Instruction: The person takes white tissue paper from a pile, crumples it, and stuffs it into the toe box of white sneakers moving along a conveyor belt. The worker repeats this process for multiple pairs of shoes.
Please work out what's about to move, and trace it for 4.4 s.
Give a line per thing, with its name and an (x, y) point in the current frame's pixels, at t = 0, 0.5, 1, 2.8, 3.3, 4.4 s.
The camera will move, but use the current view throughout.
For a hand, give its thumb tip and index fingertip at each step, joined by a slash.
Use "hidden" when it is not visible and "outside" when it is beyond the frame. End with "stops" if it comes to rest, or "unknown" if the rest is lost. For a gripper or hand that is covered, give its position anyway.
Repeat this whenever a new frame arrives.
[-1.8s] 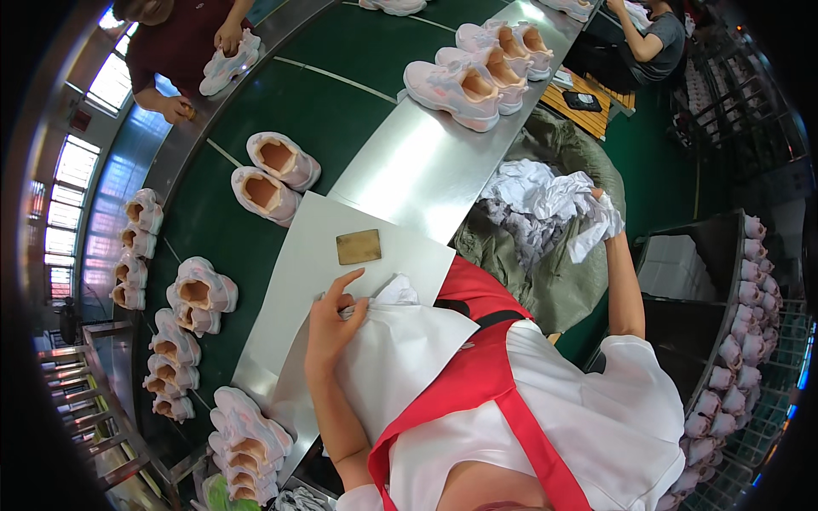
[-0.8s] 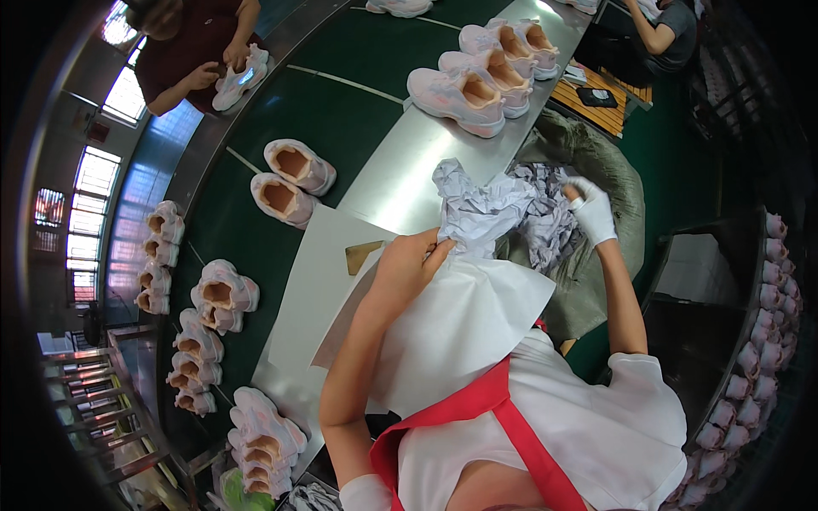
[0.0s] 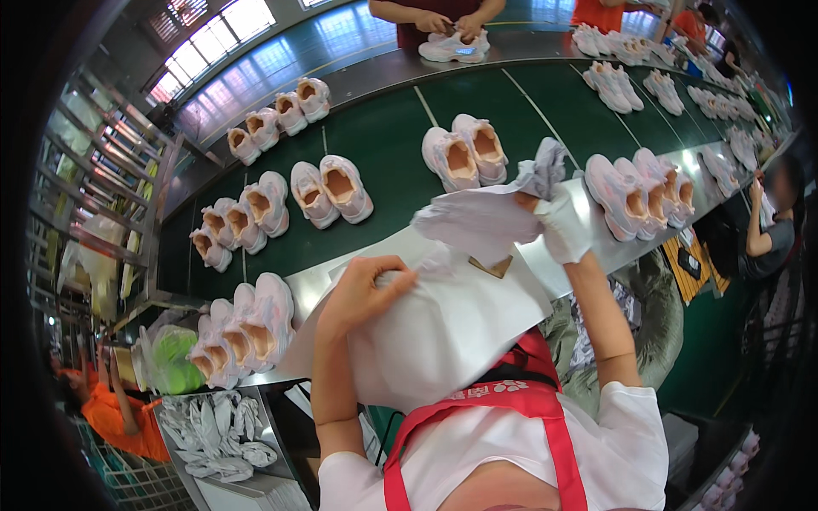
white tissue paper sheet: (428, 326) (441, 302) (429, 294) (441, 272) (415, 252) hidden
crumpled tissue paper wad: (492, 211) (416, 218) (384, 202) (418, 251) hidden hidden
white and pink sneaker: (481, 147) (481, 147) (481, 147) (481, 147) (481, 147) (501, 159)
left hand: (410, 278)/(401, 280) (406, 240)/(392, 251) (390, 230)/(374, 230) (433, 279)/(425, 244) (422, 238)/(386, 224) (500, 132)/(496, 131)
right hand: (514, 201)/(513, 179) (436, 249)/(433, 223) (452, 303)/(461, 193) (433, 296)/(437, 256) (420, 289)/(416, 246) (509, 158)/(513, 149)

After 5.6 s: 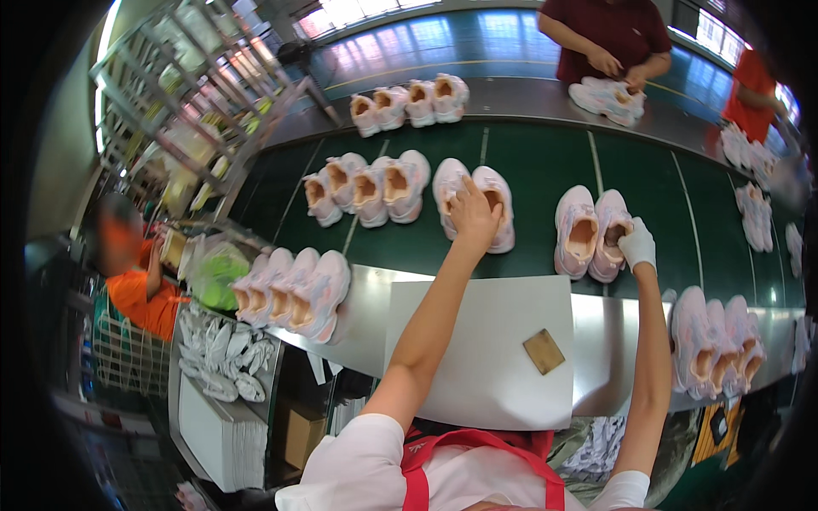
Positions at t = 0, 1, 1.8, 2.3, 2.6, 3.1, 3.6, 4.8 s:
brown rectangular block: (543, 351) (543, 351) (536, 341) (549, 335) (548, 336) (532, 346) stops
white tissue paper sheet: (486, 351) (486, 351) (486, 351) (486, 351) (482, 358) (450, 358) (435, 356) (491, 419)
white and pink sneaker: (611, 235) (556, 219) stops
white and pink sneaker: (575, 231) (520, 223) (514, 218) stops
white and pink sneaker: (495, 210) (372, 189) (392, 195) stops
white and pink sneaker: (451, 195) (350, 185) (365, 186) stops
left hand: (504, 205)/(474, 171) (409, 185)/(398, 163) (510, 345)/(518, 331) (511, 344)/(526, 330) (499, 340)/(501, 343) (484, 317)/(485, 317) (473, 313)/(472, 314) (529, 350)/(535, 339)
right hand: (626, 234)/(629, 228) (568, 224)/(566, 210) (539, 347)/(560, 322) (544, 340)/(548, 330) (536, 343)/(540, 335) (609, 413)/(604, 410) (590, 411)/(602, 413) (559, 360)/(565, 341)

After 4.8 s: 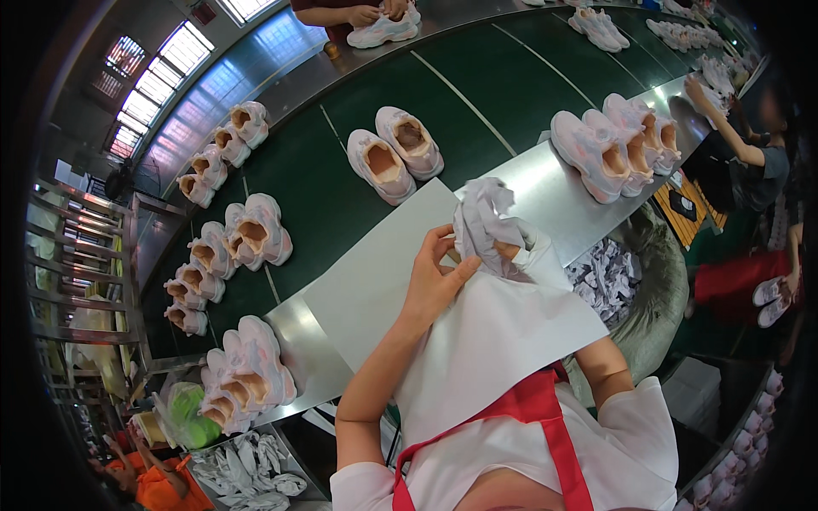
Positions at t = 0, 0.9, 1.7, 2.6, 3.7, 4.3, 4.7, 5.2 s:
white tissue paper sheet: (492, 339) (417, 321) (414, 316) (474, 362) (405, 362) (392, 367) (389, 366) (401, 395)
crumpled tissue paper wad: (483, 224) (439, 223) (424, 269) (472, 309) hidden hidden hidden hidden
crumpled tissue paper wad: hidden hidden hidden (595, 280) (385, 262) (372, 258) (359, 262) (397, 202)
left hand: (468, 255)/(466, 243) (382, 285)/(362, 286) (366, 252)/(350, 279) (435, 307)/(442, 261) (364, 294)/(343, 255) (360, 297)/(323, 252) (363, 288)/(355, 263) (370, 336)/(364, 330)
right hand: (500, 243)/(493, 226) (511, 232)/(490, 216) (557, 289)/(550, 285) (602, 283)/(605, 273) (405, 245)/(395, 236) (401, 256)/(394, 236) (383, 260)/(371, 236) (405, 174)/(402, 165)

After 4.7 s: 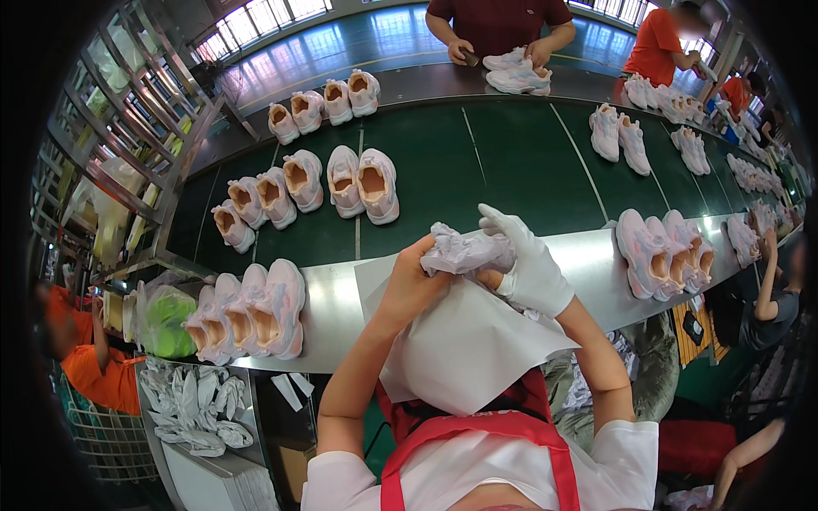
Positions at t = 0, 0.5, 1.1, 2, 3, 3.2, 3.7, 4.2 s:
white tissue paper sheet: (470, 345) (475, 372) (463, 275) (509, 282) (476, 316) (482, 295) (462, 263) (451, 241)
crumpled tissue paper wad: (467, 252) (506, 221) hidden hidden (478, 367) hidden hidden hidden
left hand: (459, 274)/(462, 251) (453, 316)/(445, 310) (419, 223)/(401, 230) (516, 337)/(486, 247) (463, 264)/(482, 266) (447, 275)/(479, 266) (474, 262)/(451, 243) (456, 218)/(469, 224)
right hand: (490, 258)/(487, 235) (526, 202)/(523, 194) (513, 254)/(509, 229) (487, 298)/(522, 240) (471, 356)/(461, 335) (471, 324)/(482, 285) (465, 304)/(474, 249) (445, 288)/(444, 251)

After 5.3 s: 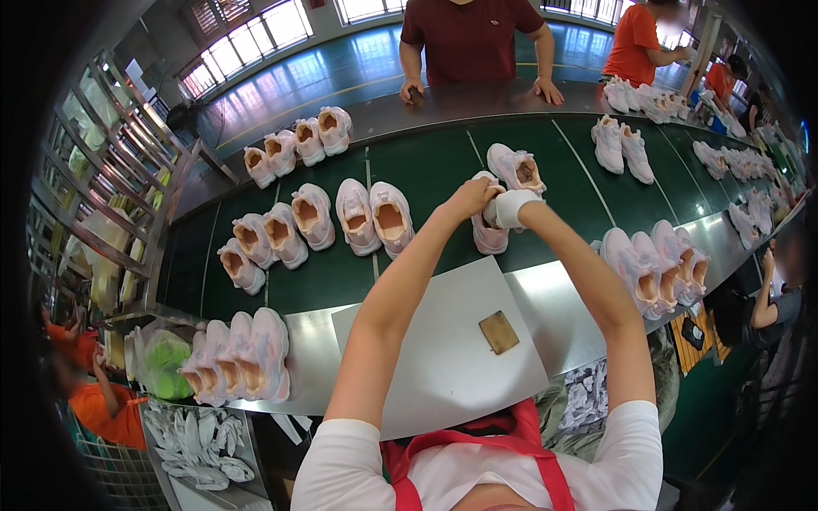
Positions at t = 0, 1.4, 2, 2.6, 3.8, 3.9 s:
brown rectangular block: (498, 332) (474, 344) (470, 343) (470, 343) (470, 343) hidden
white and pink sneaker: (488, 217) (509, 205) stops
white and pink sneaker: (392, 217) (392, 217) (392, 217) (392, 217) (392, 223) (370, 239)
white and pink sneaker: (358, 216) (358, 216) (358, 216) (358, 216) (353, 226) (335, 241)
pair of white and pink sneakers: (300, 225) (300, 225) (306, 225) (301, 233) (257, 250) (257, 250)
left hand: (496, 188)/(492, 189) outside (334, 206)/(303, 209) (318, 250)/(304, 242) (374, 252)/(364, 239) (349, 274)/(339, 257)
right hand: (493, 227)/(492, 223) (476, 320)/(461, 311) (430, 366)/(422, 361) (436, 362)/(431, 359) (391, 248)/(398, 243) (371, 274)/(381, 267)

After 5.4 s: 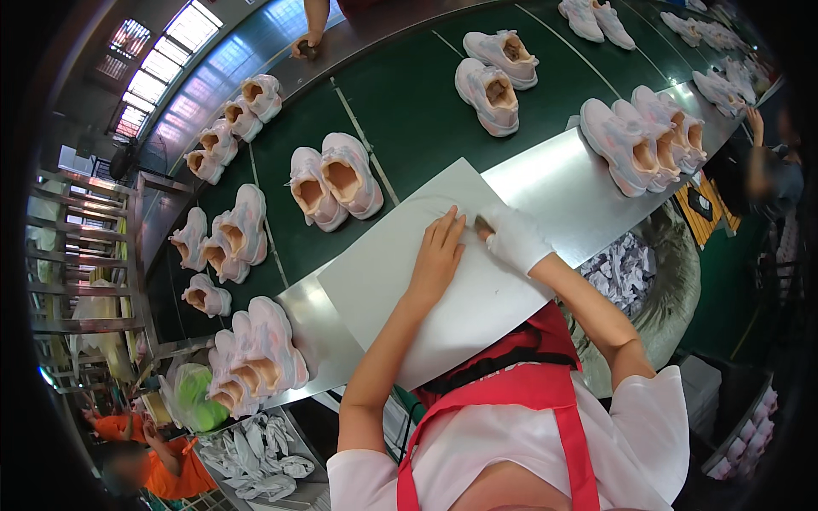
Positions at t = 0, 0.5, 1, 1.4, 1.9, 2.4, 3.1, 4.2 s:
brown rectangular block: (483, 229) (523, 205) (513, 216) stops
white tissue paper sheet: (435, 275) (456, 305) (448, 318) (430, 327) (423, 332) (419, 328) (437, 325) (455, 359)
crumpled tissue paper wad: hidden hidden hidden hidden hidden hidden (592, 298) (623, 272)
left hand: (462, 248)/(464, 236) (449, 261)/(449, 262) (436, 263)/(435, 265) (427, 265)/(427, 270) (421, 269)/(418, 274) (416, 270)/(415, 274) (415, 266)/(418, 268) (455, 299)/(459, 262)
right hand: (485, 231)/(488, 226) (525, 211)/(530, 190) (576, 303)/(584, 300) (582, 325)/(575, 340) (555, 258)/(566, 256) (590, 310)/(594, 313) (594, 307)/(596, 307) (640, 276)/(655, 251)

